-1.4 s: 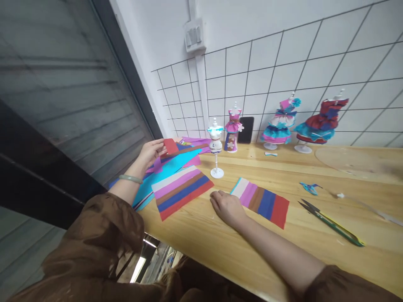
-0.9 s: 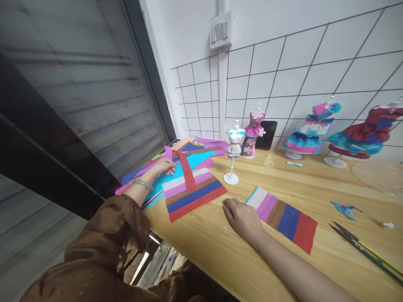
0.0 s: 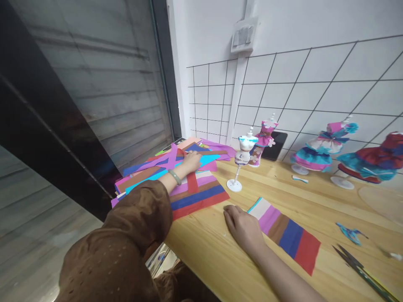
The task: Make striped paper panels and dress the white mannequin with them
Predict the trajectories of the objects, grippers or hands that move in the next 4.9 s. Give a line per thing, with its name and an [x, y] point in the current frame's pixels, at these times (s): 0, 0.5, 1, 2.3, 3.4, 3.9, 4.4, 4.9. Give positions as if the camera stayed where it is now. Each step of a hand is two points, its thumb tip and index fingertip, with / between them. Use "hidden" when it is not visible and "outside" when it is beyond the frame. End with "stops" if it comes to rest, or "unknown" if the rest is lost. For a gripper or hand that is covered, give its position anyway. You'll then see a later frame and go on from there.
large irregular purple paper piece: [220, 151] [220, 151] [223, 146] [244, 214] [249, 210] [241, 208] [245, 218] [250, 220]
rectangular purple paper sheet: hidden hidden hidden [235, 245] [219, 238] [210, 256] [217, 279] [221, 281]
left hand: [200, 163]/[201, 159] [221, 166]/[221, 162] [213, 147]/[214, 141] [241, 273]/[254, 257] [205, 260]/[211, 261] [198, 282]/[209, 276] [212, 244]/[208, 225] [242, 254]/[239, 254]
right hand: [228, 213]/[226, 212] [228, 212]/[225, 211] [229, 211]/[227, 211] [247, 218]/[246, 212] [270, 212]/[264, 201] [246, 240]/[237, 226] [268, 240]/[255, 225] outside/[365, 277]

